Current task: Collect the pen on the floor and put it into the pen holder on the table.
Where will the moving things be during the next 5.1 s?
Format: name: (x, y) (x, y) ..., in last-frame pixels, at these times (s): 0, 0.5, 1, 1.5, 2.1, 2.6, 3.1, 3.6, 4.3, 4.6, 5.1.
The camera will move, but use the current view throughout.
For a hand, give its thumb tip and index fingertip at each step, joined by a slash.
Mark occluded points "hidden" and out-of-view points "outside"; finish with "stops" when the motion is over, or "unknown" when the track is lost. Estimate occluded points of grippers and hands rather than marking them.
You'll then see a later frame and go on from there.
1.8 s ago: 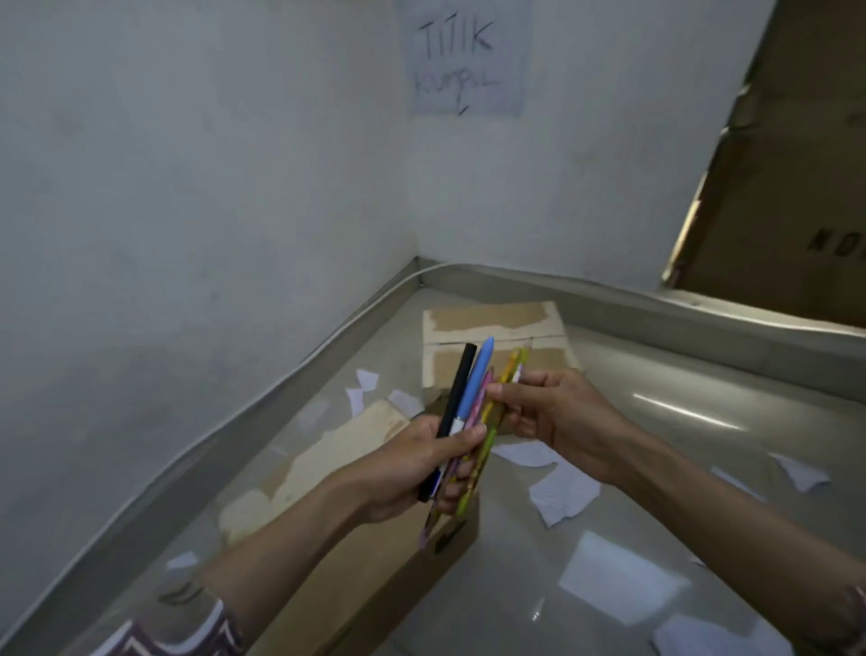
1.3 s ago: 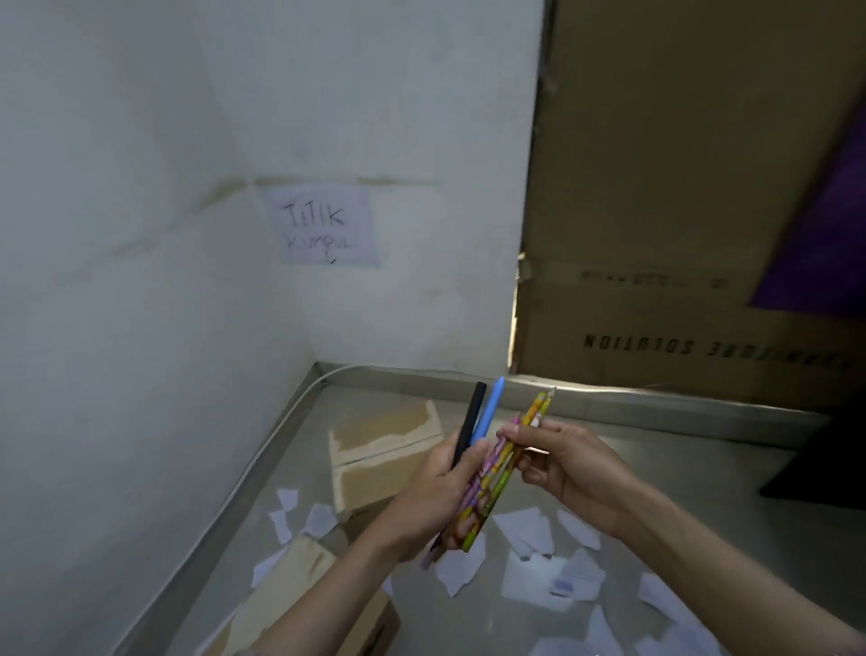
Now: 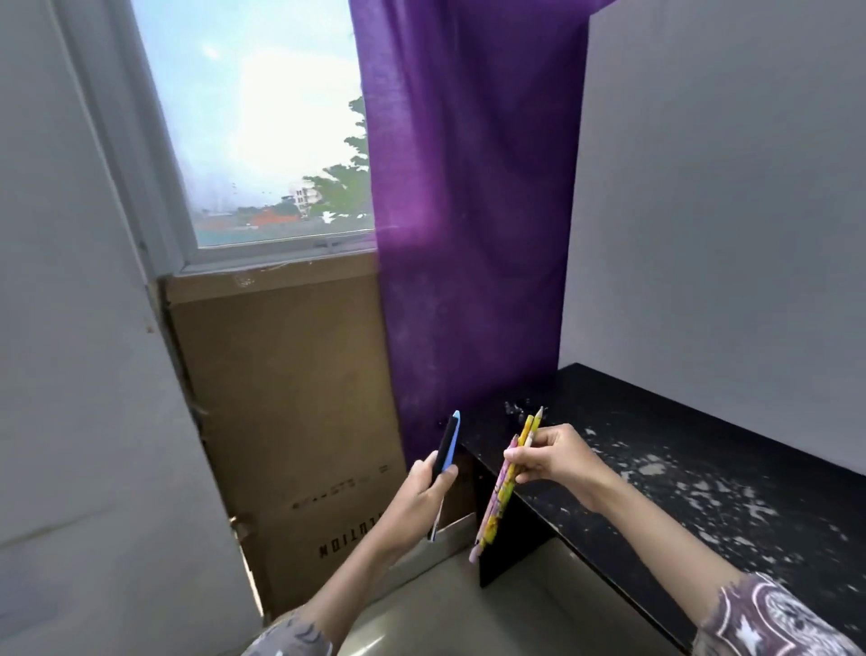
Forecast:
black pen: (444, 449) (512, 386) (512, 373) (513, 387) (521, 385) (515, 380) (530, 367) (519, 406) hidden hidden hidden
blue pen: (452, 446) (519, 385) (520, 371) (521, 385) (529, 377) (529, 414) stops
bunch of yellow and pink pencils: (507, 480) (571, 394) (559, 377) (536, 393) (534, 406) stops
left hand: (454, 463)/(464, 466) (525, 394)/(527, 399) (523, 375)/(531, 375) (524, 390)/(533, 389) (529, 391)/(541, 386) (524, 384)/(533, 385) (536, 385)/(530, 382) (546, 414)/(517, 404) (529, 411)/(506, 391) (517, 419)/(493, 402) (454, 455)/(426, 442)
right hand: (502, 455)/(505, 460) (573, 380)/(573, 384) (557, 367)/(556, 372) (529, 396)/(529, 401) (527, 379)/(523, 377) (532, 396)/(523, 399) (528, 352)/(526, 355) (533, 406)/(520, 401) (529, 398)/(524, 401) (523, 397)/(525, 384) (465, 442)/(468, 421)

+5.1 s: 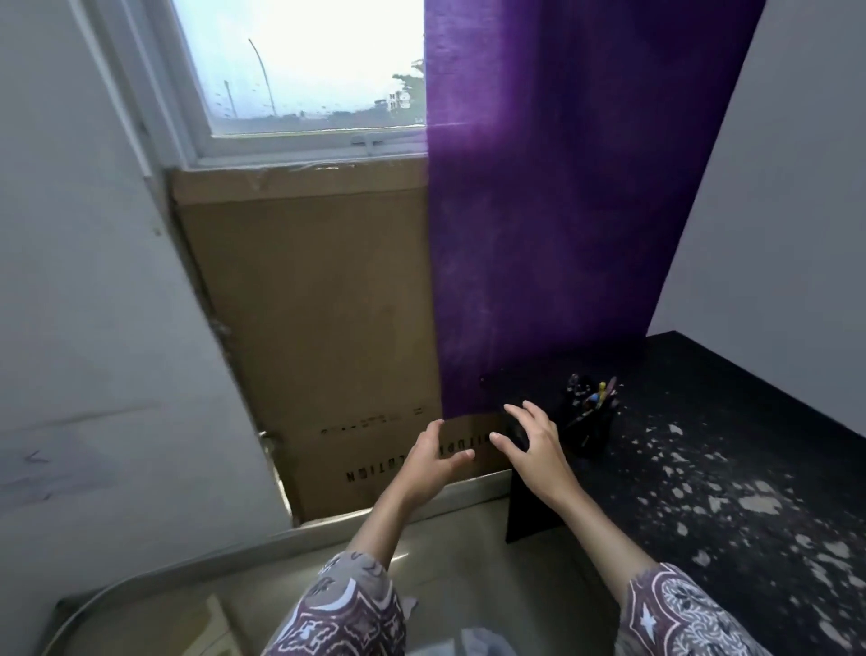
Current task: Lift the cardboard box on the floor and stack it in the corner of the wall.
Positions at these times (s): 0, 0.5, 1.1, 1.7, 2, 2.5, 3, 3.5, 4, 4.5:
cardboard box with two brown patches on top: hidden hidden outside outside outside outside outside (150, 625) (139, 633) (128, 634)
left hand: (475, 446)/(446, 416) (175, 622)/(162, 573) outside outside outside outside outside outside outside outside
right hand: (493, 431)/(505, 401) (270, 591)/(305, 536) (123, 621)/(154, 580) (143, 605)/(162, 587) (171, 623)/(187, 608) (215, 648)/(233, 623) (229, 648)/(229, 640) (189, 618)/(189, 604) (175, 627)/(178, 618) (162, 631)/(180, 612)

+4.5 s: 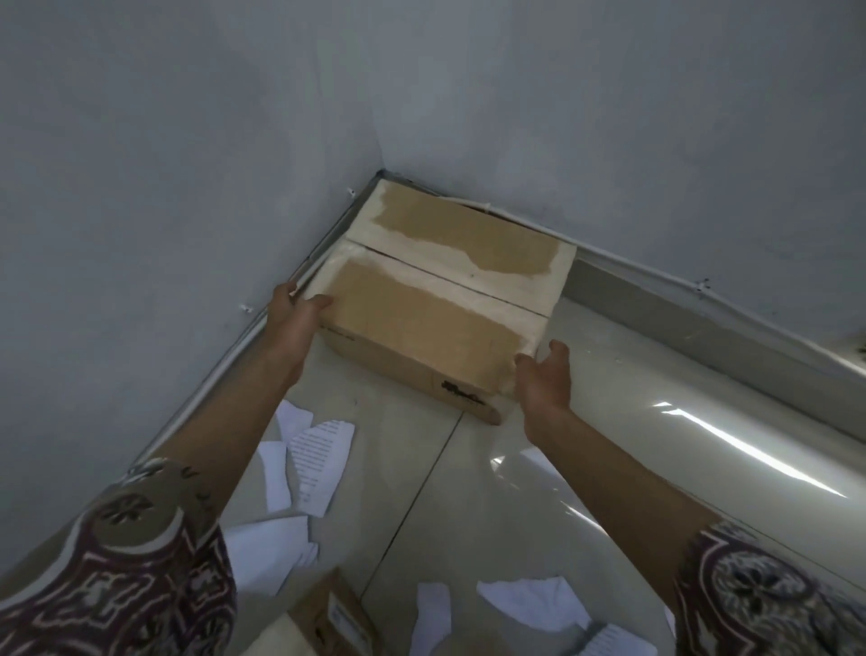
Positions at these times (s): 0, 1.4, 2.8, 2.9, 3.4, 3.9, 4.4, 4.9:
cardboard box with two brown patches on top: (440, 291) (401, 364) stops
cardboard box with one pale top flap: (318, 622) outside (285, 591) (310, 537) (441, 338) (462, 317) (451, 242) (449, 239)
left hand: (328, 293)/(298, 280) outside outside outside (134, 535)/(138, 409) (267, 388)/(274, 314) (261, 226)/(250, 204) (267, 222)/(263, 198)
right hand: (525, 355)/(551, 339) outside outside outside (727, 477)/(682, 418) (645, 422)/(633, 375) (572, 306)/(581, 268) (566, 298)/(574, 265)

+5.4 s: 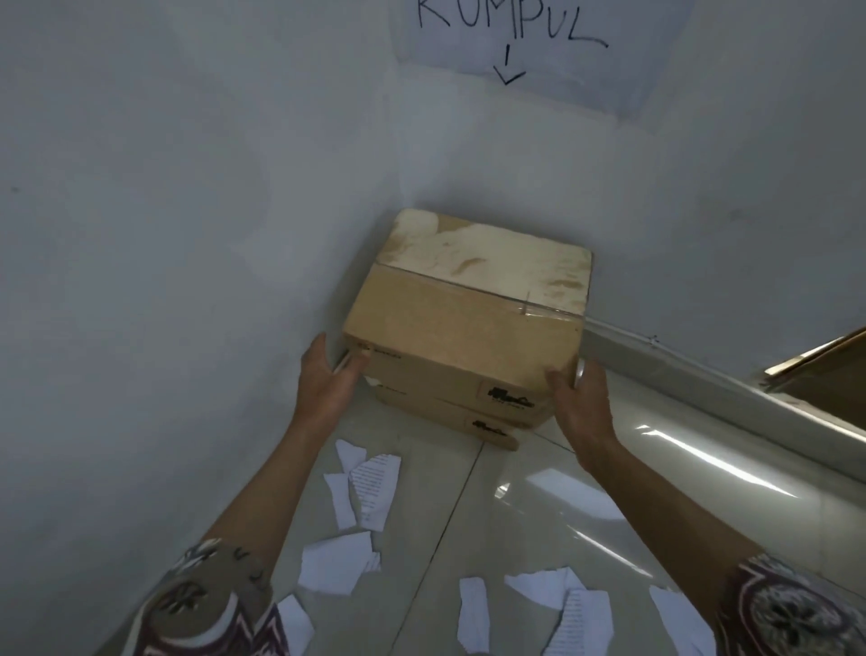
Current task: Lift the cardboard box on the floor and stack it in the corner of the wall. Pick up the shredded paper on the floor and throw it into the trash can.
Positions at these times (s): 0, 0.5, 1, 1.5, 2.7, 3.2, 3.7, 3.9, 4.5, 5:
wide blank paper scrap: (334, 563) (334, 563) (334, 563) (334, 563) (344, 560) (332, 567) (330, 517) (343, 504) (329, 498) (330, 480)
narrow blank paper strip: (340, 500) (340, 500) (340, 500) (340, 500) (340, 500) (340, 500) (340, 500) (341, 480) (315, 485) (309, 478)
small triangular paper scrap: (349, 454) (349, 454) (349, 454) (349, 454) (349, 451) (347, 452) (380, 485) (381, 479) hidden hidden
large printed paper scrap: (376, 490) (376, 490) (376, 490) (376, 490) (376, 490) (376, 490) (376, 490) (376, 490) (380, 482) (397, 484)
left hand: (365, 346)/(322, 327) (339, 486)/(281, 442) (344, 558)/(306, 506) (347, 551)/(322, 505) (344, 542)/(328, 544) (334, 554)/(326, 553) (333, 509)/(333, 504) (342, 494)/(339, 483) (325, 492)/(314, 501) (323, 484)/(316, 495)
right hand: (547, 362)/(564, 346) (472, 467)/(478, 418) (397, 545)/(406, 492) (381, 518)/(379, 473) (351, 457)/(356, 439) (346, 450)/(350, 453) (389, 495)/(379, 478) (387, 483)/(381, 461) (379, 475)/(382, 449) (405, 466)/(410, 478)

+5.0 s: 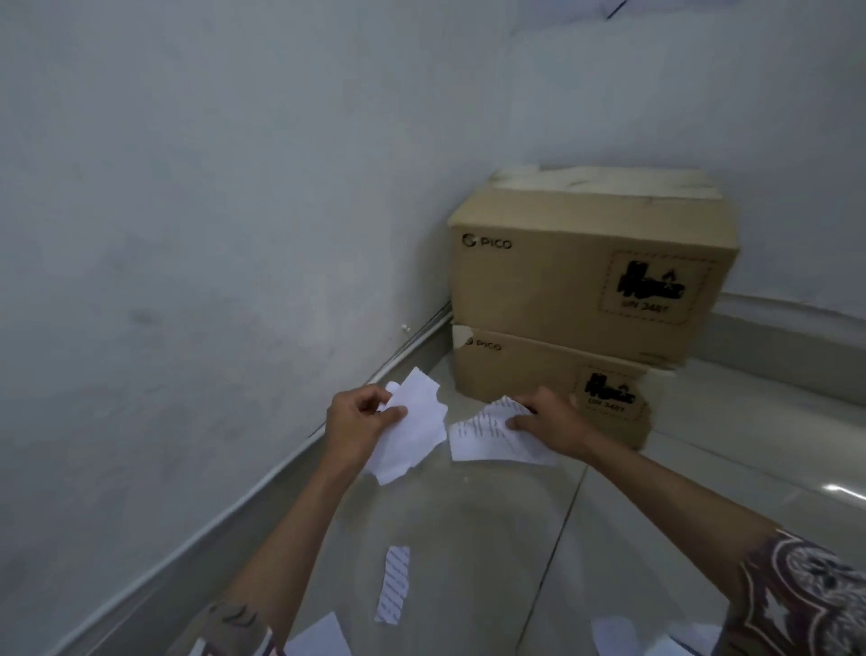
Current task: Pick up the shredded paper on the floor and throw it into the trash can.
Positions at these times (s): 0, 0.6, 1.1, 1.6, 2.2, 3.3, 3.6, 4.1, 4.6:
wide blank paper scrap: (409, 427) (704, 429) hidden hidden hidden hidden hidden hidden hidden
narrow blank paper strip: (391, 392) (698, 357) hidden hidden hidden hidden hidden hidden hidden
large printed paper scrap: (495, 436) outside hidden hidden hidden hidden hidden hidden hidden
left hand: (405, 411)/(397, 415) (712, 377)/(726, 411) unknown
right hand: (505, 417)/(511, 431) outside unknown

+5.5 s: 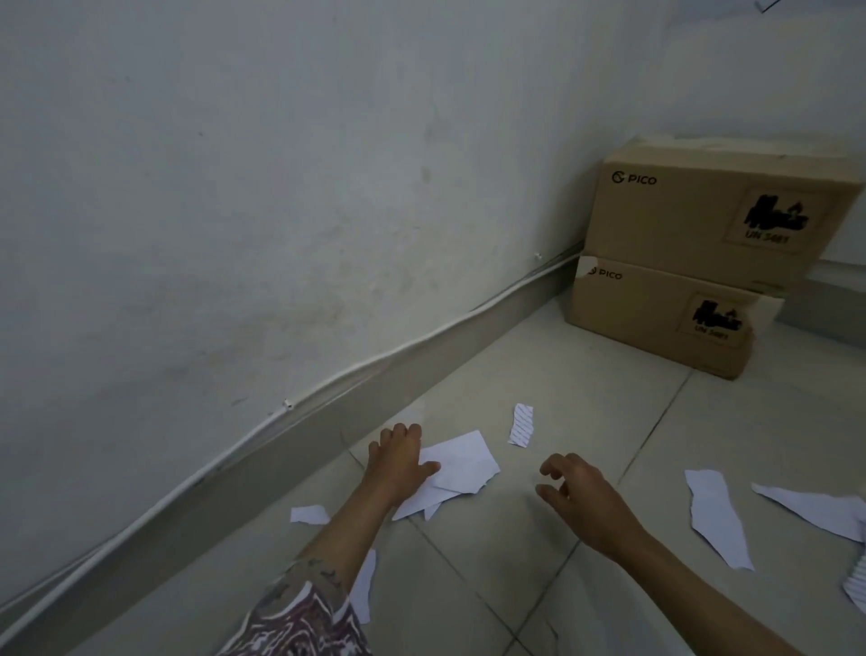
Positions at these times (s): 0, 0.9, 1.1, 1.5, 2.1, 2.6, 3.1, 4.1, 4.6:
small printed paper strip: (521, 425) (521, 425) (522, 421) (516, 433) (504, 458) (501, 473) (490, 469) (462, 486) (763, 634)
large blank paper scrap: (457, 463) (417, 438) (416, 441) (427, 468) (452, 551) (446, 554) (420, 509) (364, 501) (488, 446)
pointed blank paper scrap: (422, 502) (422, 502) (422, 502) (422, 502) (422, 502) (439, 497) (404, 468) (349, 457) (437, 364)
left hand: (437, 456)/(418, 435) (382, 449)/(374, 451) (386, 454)/(379, 459) (392, 473)/(388, 478) (423, 532)/(411, 522) (432, 534)/(424, 483) (398, 502)/(388, 500) (344, 490)/(348, 495) (461, 447)/(458, 454)
right hand: (535, 479)/(538, 466) (525, 433)/(540, 432) (513, 432)/(526, 426) (529, 439)/(528, 440) (517, 464)/(519, 468) (513, 477)/(516, 482) (498, 474)/(494, 478) (474, 482)/(470, 484) (789, 639)/outside

